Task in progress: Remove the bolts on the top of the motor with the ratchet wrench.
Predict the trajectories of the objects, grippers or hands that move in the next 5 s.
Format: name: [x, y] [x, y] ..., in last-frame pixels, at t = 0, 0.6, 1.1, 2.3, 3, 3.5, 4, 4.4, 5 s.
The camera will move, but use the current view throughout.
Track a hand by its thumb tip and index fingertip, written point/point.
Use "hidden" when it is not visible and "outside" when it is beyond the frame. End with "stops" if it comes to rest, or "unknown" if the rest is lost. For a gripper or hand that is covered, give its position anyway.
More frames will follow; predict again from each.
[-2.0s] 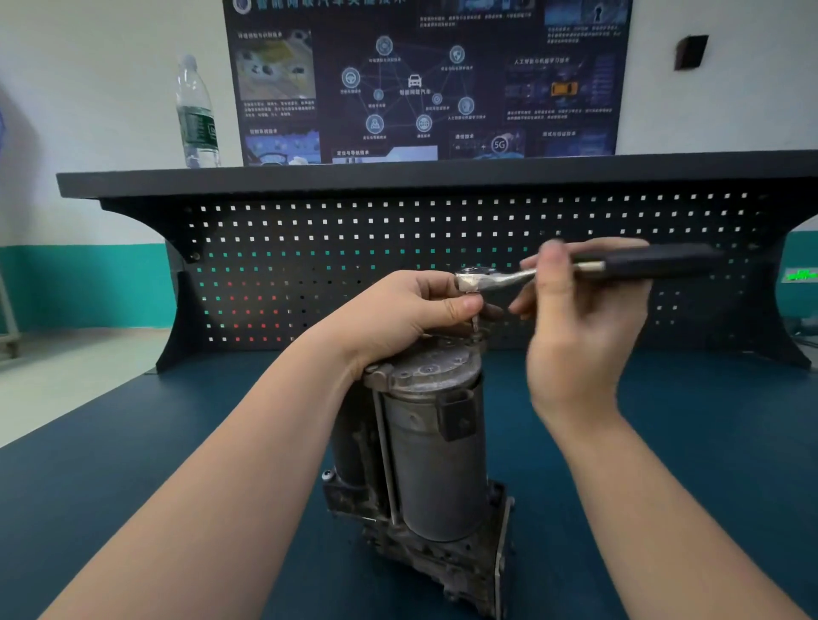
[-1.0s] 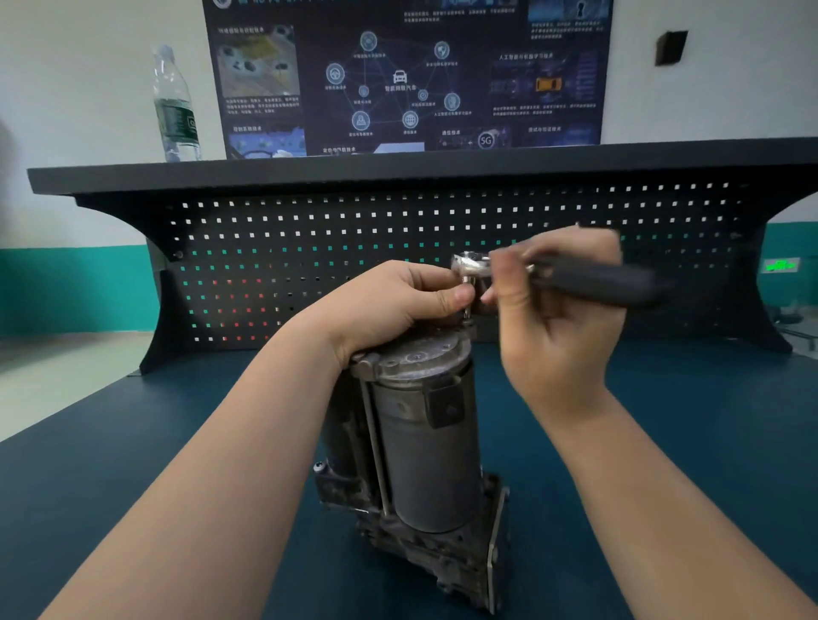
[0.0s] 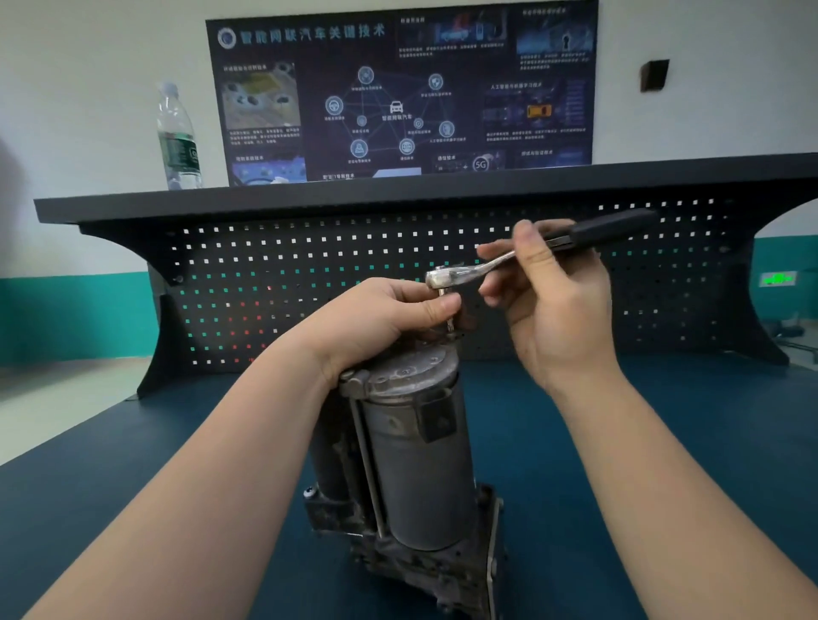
ratchet wrench with black handle: [543, 244] [555, 257] [512, 266] [533, 275] [469, 315] [527, 264] [543, 264] [560, 254] [557, 251]
left hand: [465, 305]/[477, 317] [465, 307]/[488, 309] [459, 313]/[480, 316] [470, 307]/[485, 306] [461, 328]/[469, 326] [462, 303]/[483, 308] [465, 309]/[485, 312] [469, 312]/[479, 320] [472, 305]/[486, 311]
right hand: [515, 226]/[515, 240] [519, 233]/[530, 242] [465, 254]/[476, 260] [485, 251]/[493, 265] [434, 295]/[458, 280] [529, 242]/[520, 258] [530, 249]/[532, 251] [534, 224]/[535, 242] [532, 230]/[527, 247]

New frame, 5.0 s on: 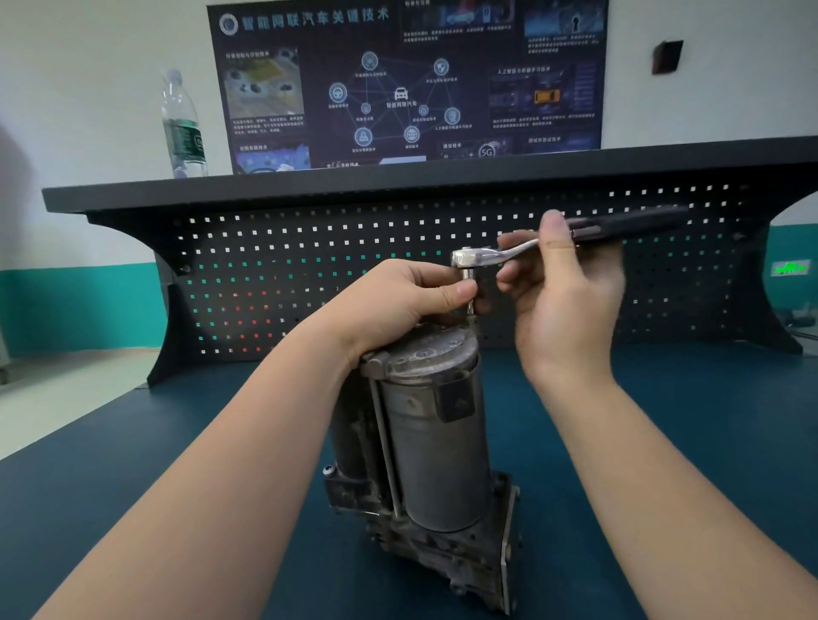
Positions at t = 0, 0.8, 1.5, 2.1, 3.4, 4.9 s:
ratchet wrench with black handle: [571, 234] [533, 244] [544, 248] [542, 249] [592, 241] [486, 244]
gray and black motor assembly: [426, 458] [426, 458] [426, 458] [426, 458] [443, 454] [368, 469]
left hand: [484, 290]/[498, 296] [483, 294]/[498, 305] [487, 283]/[504, 297] [488, 285]/[505, 295] [465, 418]/[459, 308] [430, 295]/[435, 309]
right hand: [545, 213]/[540, 230] [487, 229]/[506, 232] [536, 235]/[551, 235] [543, 241]/[552, 241] [549, 220]/[555, 232] [499, 218]/[489, 234]

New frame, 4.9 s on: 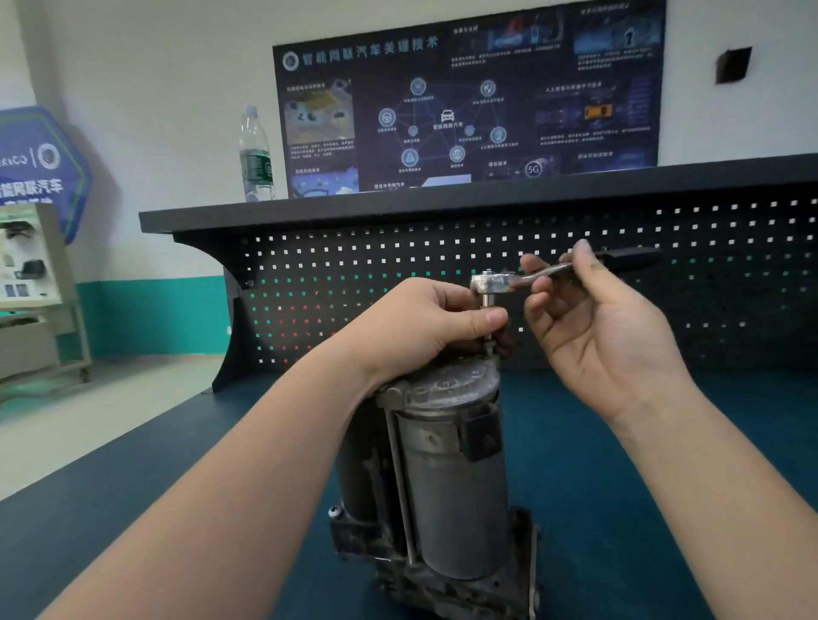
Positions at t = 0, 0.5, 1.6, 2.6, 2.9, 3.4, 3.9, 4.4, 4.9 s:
ratchet wrench with black handle: [560, 267] [556, 265] [558, 273] [571, 264] [555, 290] [586, 279] [614, 257] stops
gray and black motor assembly: [440, 488] [456, 492] stops
left hand: [502, 316]/[507, 331] [499, 317]/[515, 328] [501, 322]/[514, 330] [506, 323]/[522, 329] [516, 336]/[518, 341] [517, 327]/[522, 333] [505, 321]/[520, 328] [515, 324]/[527, 332] [526, 327]/[526, 341]
right hand: [574, 241]/[564, 257] [568, 241]/[555, 260] [567, 249]/[553, 266] [572, 242]/[562, 259] [511, 272]/[520, 271] [537, 261]/[549, 268] [580, 235]/[583, 245] [575, 237]/[579, 256] [581, 239]/[577, 254]

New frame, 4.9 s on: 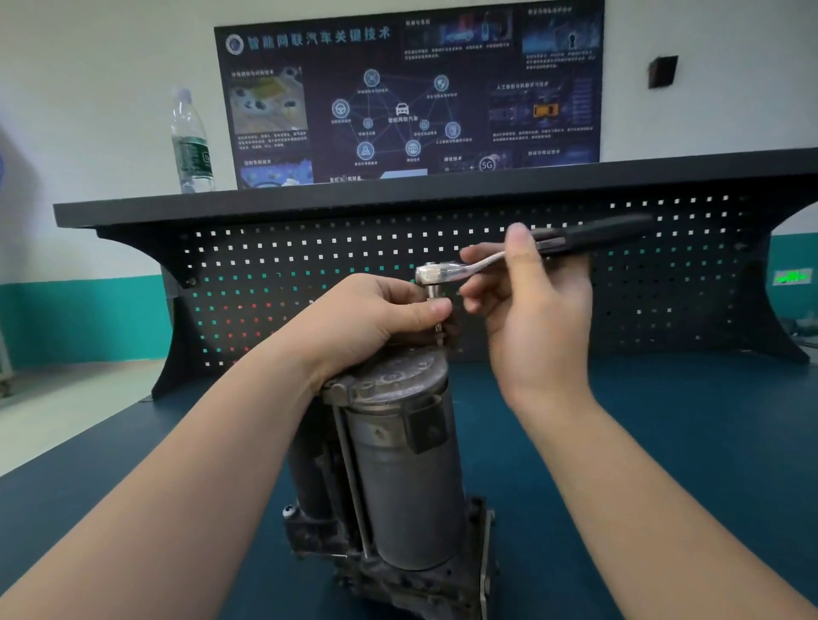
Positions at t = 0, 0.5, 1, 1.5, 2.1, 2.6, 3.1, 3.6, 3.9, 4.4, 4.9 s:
ratchet wrench with black handle: [539, 244] [506, 259] [500, 266] [526, 245] [509, 254] [537, 235] [522, 244] [537, 234] [541, 233] [529, 216] [666, 129]
long steel bolt: hidden hidden hidden hidden hidden hidden hidden hidden hidden [458, 396] [449, 353]
left hand: [458, 316]/[460, 329] [446, 311]/[461, 316] [458, 313]/[458, 322] [444, 315]/[465, 319] [448, 318]/[458, 324] [443, 317]/[462, 317] [446, 306]/[465, 299] [443, 313]/[466, 315] [456, 314]/[459, 323] [451, 317]/[449, 321] [432, 289]/[426, 284]
right hand: [510, 229]/[506, 243] [510, 237]/[498, 254] [506, 249]/[501, 260] [477, 226]/[476, 244] [502, 232]/[495, 251] [496, 222]/[493, 243] [489, 230]/[500, 232] [499, 220]/[508, 232] [500, 218]/[509, 230] [472, 207]/[489, 212] [704, 54]/[683, 71]

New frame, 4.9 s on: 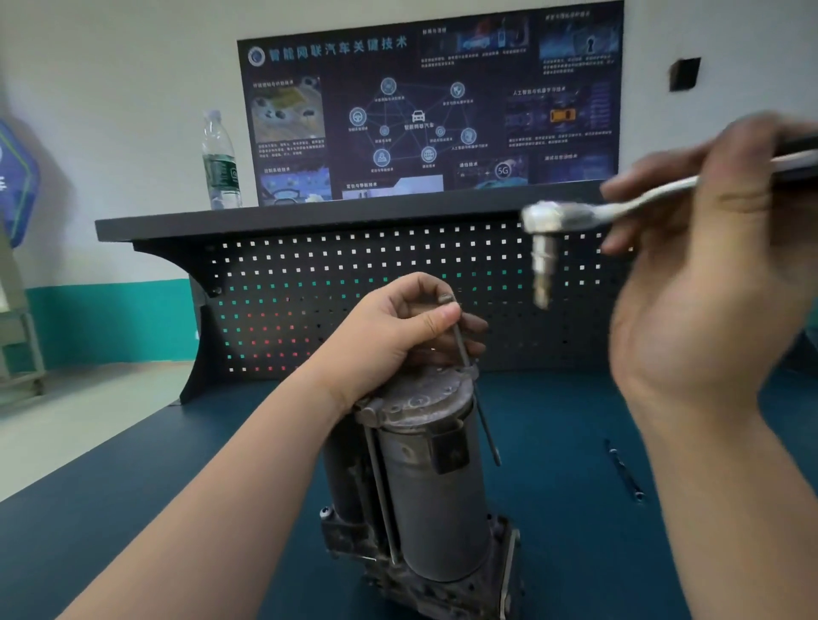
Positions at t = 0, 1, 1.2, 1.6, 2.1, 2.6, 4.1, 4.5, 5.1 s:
ratchet wrench with black handle: [684, 187] [520, 116] [566, 329] [588, 443] [582, 415] [559, 433] [562, 314] [585, 313] [588, 314]
gray and black motor assembly: [419, 496] [419, 496] [419, 496] [425, 492] [431, 497] [438, 499] [458, 512] stops
long steel bolt: [474, 381] [475, 143] [560, 345] [598, 478] [559, 466] stops
left hand: [456, 315]/[450, 310] [410, 253]/[443, 319] [486, 340]/[482, 368] [480, 333]/[440, 377] [465, 335]/[446, 356] [450, 344]/[443, 342] [439, 361]/[439, 378] [451, 348]/[444, 371] [450, 355]/[444, 360]
right hand: [718, 124]/[700, 136] [469, 93]/[479, 115] [528, 329]/[537, 334] [578, 454]/[591, 450] [552, 415]/[573, 425] [474, 411]/[501, 393] [544, 291]/[553, 310] [567, 287]/[573, 310] [572, 289]/[563, 310]

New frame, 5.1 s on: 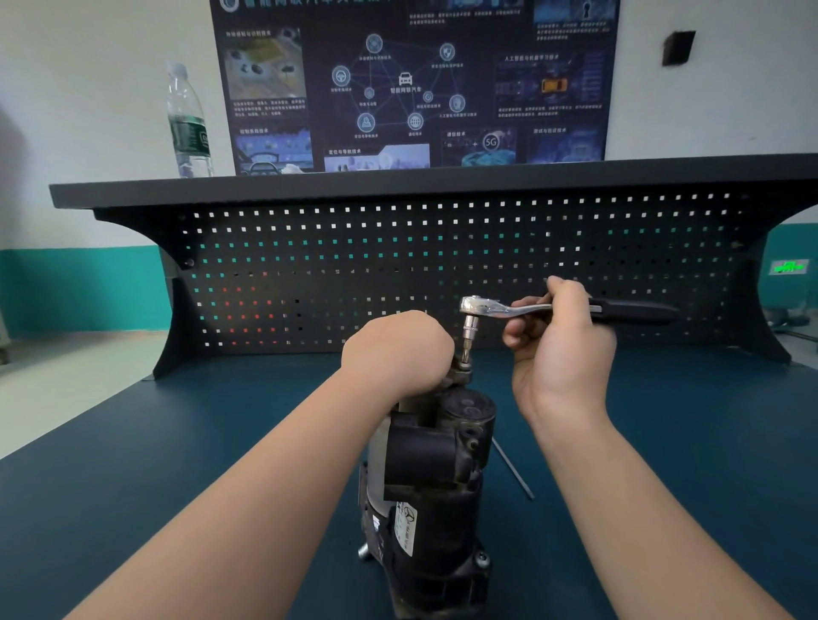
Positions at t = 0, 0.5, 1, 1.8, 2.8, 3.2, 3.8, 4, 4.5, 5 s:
ratchet wrench with black handle: [560, 308] [523, 305] [509, 305] [525, 298] [501, 327] [478, 337] [489, 318] [535, 309] [505, 303] [507, 303]
gray and black motor assembly: [428, 486] [427, 485] [417, 480] [423, 469] [357, 482] [340, 472] [357, 469] [398, 472] [406, 478] [416, 481]
left hand: [426, 342]/[420, 346] [422, 333]/[447, 333] [444, 326]/[482, 318] [470, 325]/[459, 334] [436, 406]/[423, 388] [400, 384]/[405, 385] [416, 396]/[432, 363] [457, 395]/[457, 369] [459, 348]/[480, 347] [475, 346]/[488, 352]
right hand: [546, 282]/[536, 304] [512, 280]/[515, 297] [493, 284]/[499, 306] [497, 276]/[493, 286] [471, 302]/[483, 330] [438, 296]/[452, 340] [454, 297]/[468, 311] [506, 287]/[510, 307] [492, 273]/[476, 311] [497, 273]/[481, 306]

